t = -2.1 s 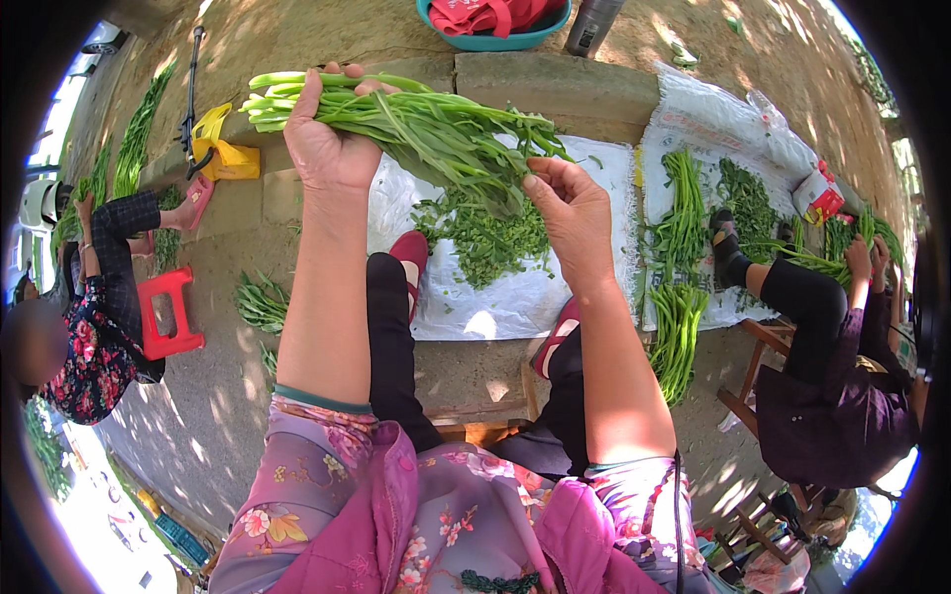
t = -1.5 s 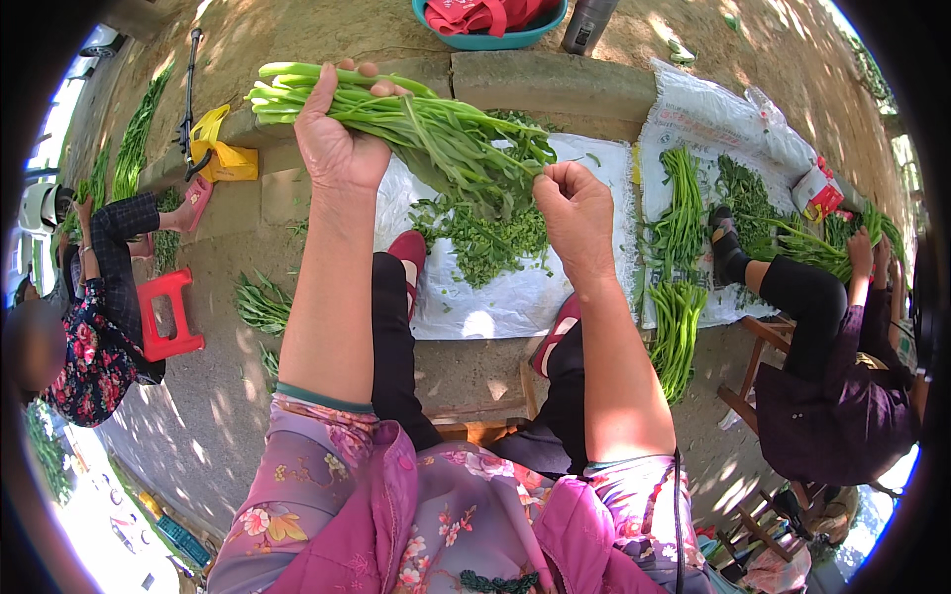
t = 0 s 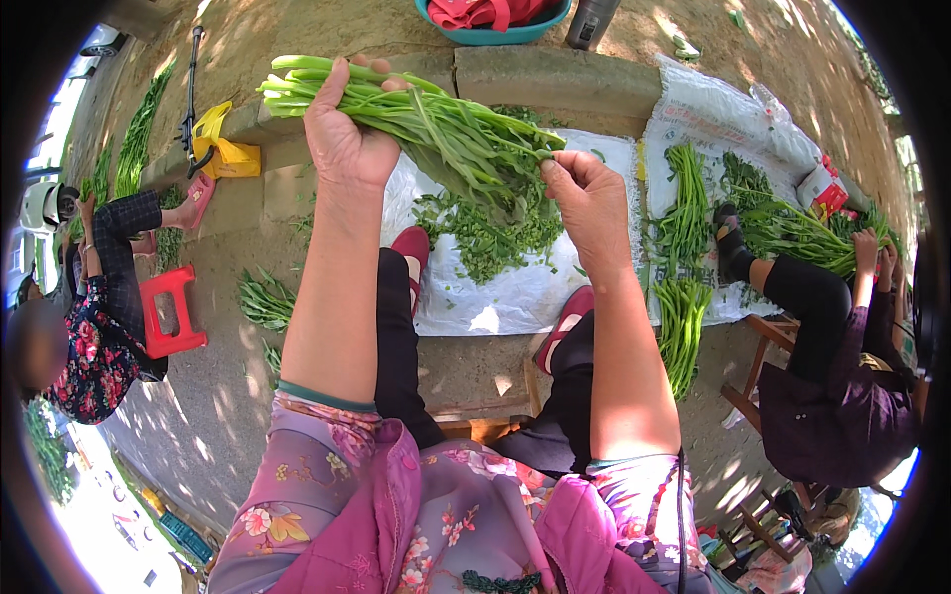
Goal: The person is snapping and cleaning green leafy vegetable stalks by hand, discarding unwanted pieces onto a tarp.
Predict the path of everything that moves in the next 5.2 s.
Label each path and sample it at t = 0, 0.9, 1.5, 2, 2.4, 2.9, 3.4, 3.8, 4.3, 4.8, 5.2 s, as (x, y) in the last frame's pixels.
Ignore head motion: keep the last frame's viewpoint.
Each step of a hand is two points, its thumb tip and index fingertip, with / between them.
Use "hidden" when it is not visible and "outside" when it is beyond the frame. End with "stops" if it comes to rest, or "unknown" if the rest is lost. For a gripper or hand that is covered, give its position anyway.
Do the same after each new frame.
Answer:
bunch of leafy green stalks: (421, 125) (414, 122) (418, 123) (432, 125) (424, 127) (421, 124) (419, 121) (420, 123) (421, 117) (404, 114) (397, 118)
left hand: (337, 64)/(357, 64) (300, 75)/(317, 71) (331, 68)/(350, 68) (354, 65)/(371, 65) (321, 70)/(337, 69) unknown
right hand: (543, 165)/(542, 165) (609, 150)/(606, 161) (536, 166)/(536, 156) (556, 165)/(552, 162) (608, 150)/(602, 146) (568, 159)/(565, 148) (528, 158)/(529, 149) (542, 157)/(544, 158) (631, 143)/(621, 148) (656, 164)/(642, 152) (615, 159)/(604, 146)

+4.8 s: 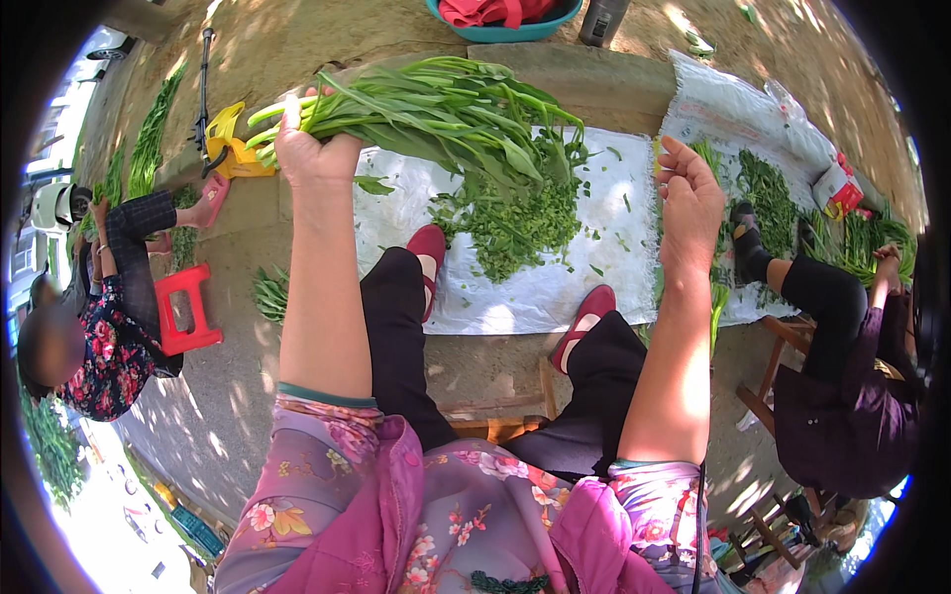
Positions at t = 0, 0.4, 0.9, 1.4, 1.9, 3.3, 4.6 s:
left hand: (290, 97)/(307, 92) (311, 87)/(327, 86) (349, 72)/(362, 76) (379, 61)/(385, 67) (383, 60)/(384, 65) (366, 55)/(361, 58) (395, 53)/(390, 56)
right hand: (674, 163)/(659, 151) (632, 158)/(620, 145) (555, 160)/(550, 160) (532, 171)/(533, 159) (521, 188)/(527, 168) (592, 164)/(591, 169) (557, 166)/(553, 170)

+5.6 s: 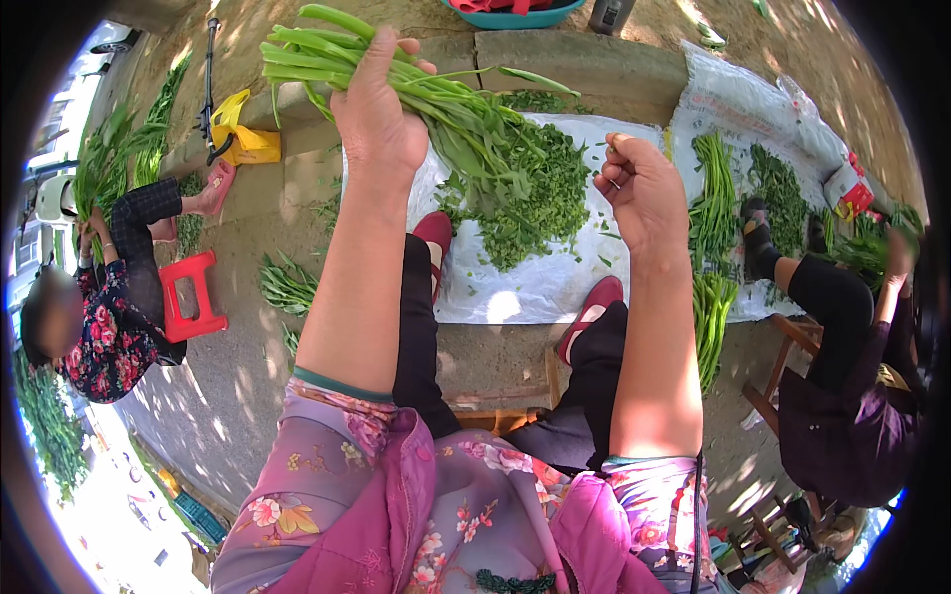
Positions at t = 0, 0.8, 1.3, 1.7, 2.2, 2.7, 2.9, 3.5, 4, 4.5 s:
bunch of leafy green stalks: (421, 94) (423, 94) (419, 97) (432, 101) (430, 99) (429, 96) (429, 99) (420, 124) (537, 142) (557, 158)
left hand: (386, 35)/(387, 38) (409, 39)/(406, 39) (383, 37)/(394, 40) (340, 46)/(364, 42) (342, 46)/(367, 41) (341, 43)/(369, 35) (342, 42)/(374, 34) (357, 63)/(409, 52) (585, 125)/(593, 132) (602, 134)/(602, 131)
right hand: (619, 135)/(614, 142) (562, 142)/(563, 124) (547, 155)/(535, 150) (515, 172)/(511, 170) (522, 170)/(516, 169) (556, 156)/(551, 162) (585, 145)/(580, 148) (675, 160)/(672, 131) (632, 133)/(606, 136) (626, 122)/(598, 116)

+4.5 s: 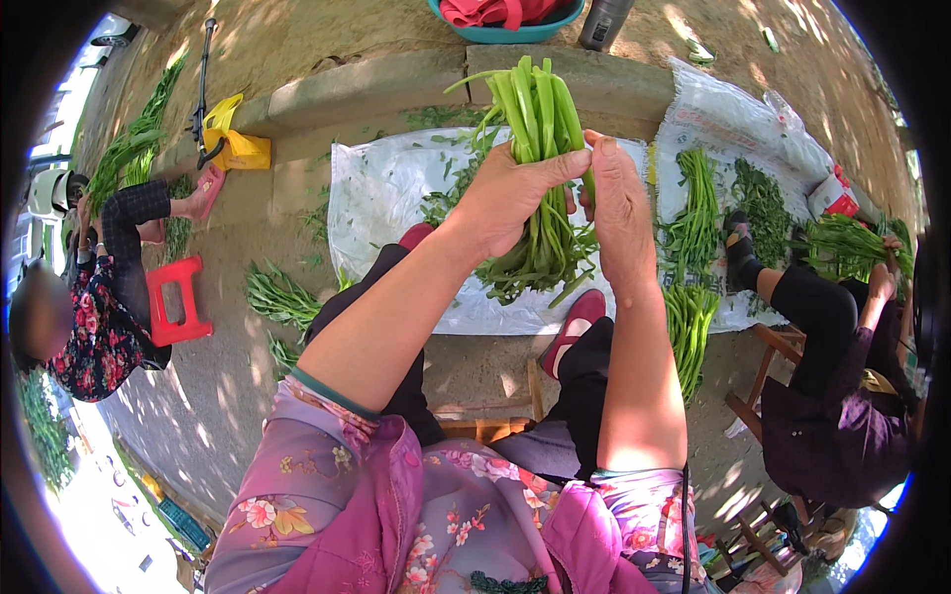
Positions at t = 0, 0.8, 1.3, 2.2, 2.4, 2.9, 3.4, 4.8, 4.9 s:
bunch of leafy green stalks: (542, 175) (561, 182) (630, 219) (676, 223) (673, 224) (668, 224) (669, 224) (654, 225) (653, 225)
left hand: (587, 153)/(586, 149) (613, 175)/(591, 143) (523, 115)/(521, 121) (622, 381)/(665, 337) (625, 385)/(665, 346) (617, 395)/(663, 356) (639, 337)/(642, 246) (633, 337)/(654, 327) (633, 340)/(653, 328)
right hand: (610, 142)/(584, 134) (535, 209)/(547, 172) (725, 215)/(707, 167) (781, 234)/(763, 181) (785, 230)/(764, 178) (790, 238)/(772, 186) (783, 232)/(759, 177) (771, 229)/(754, 169) (769, 226)/(753, 168)

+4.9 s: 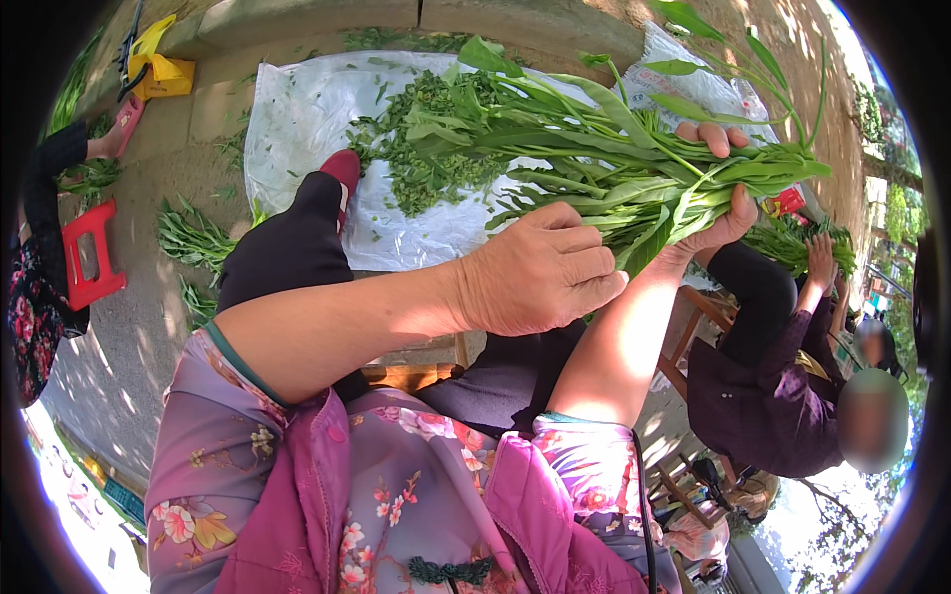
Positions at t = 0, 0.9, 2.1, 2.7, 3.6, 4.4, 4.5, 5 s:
bunch of leafy green stalks: (624, 171) (633, 205) (649, 200) (634, 220) (640, 234) (626, 230) (629, 226) (644, 151)
left hand: (589, 291)/(614, 281) (583, 218)/(604, 198) (583, 296)/(616, 275) (580, 317)/(611, 308) (548, 204)/(549, 186) (522, 138)/(517, 143) (518, 134)/(516, 139) (515, 64)/(530, 45)
right hand: (746, 199)/(739, 139) (756, 217)/(751, 159) (753, 213)/(748, 147) (768, 239)/(769, 183) (775, 248)/(778, 189) (769, 231)/(764, 183) (766, 229)/(759, 179) (659, 125)/(655, 102)

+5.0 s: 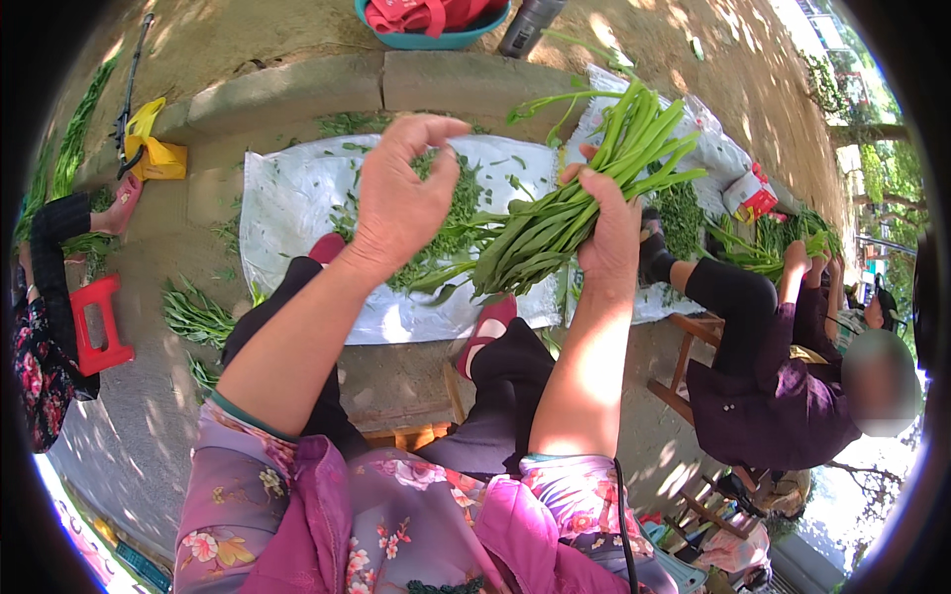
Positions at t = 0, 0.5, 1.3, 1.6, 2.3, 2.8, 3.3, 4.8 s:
bunch of leafy green stalks: (580, 200) (485, 173) (443, 185) (451, 191) (424, 181) (396, 179) (392, 155) (427, 198)
single thick green stalk: hidden hidden hidden hidden (499, 172) (555, 169) (559, 223) (521, 218)
left hand: (448, 151)/(458, 131) (514, 163)/(493, 137) (474, 152)/(483, 148) (472, 153)/(490, 150) (464, 154)/(464, 146) (429, 157)/(432, 144) (386, 96)/(409, 98) (483, 163)/(476, 160)
right hand: (587, 174)/(584, 152) (463, 175)/(479, 152) (426, 216)/(462, 150) (465, 192)/(477, 145) (490, 178)/(493, 159) (552, 157)/(530, 161) (584, 149)/(548, 153) (555, 152)/(528, 143)

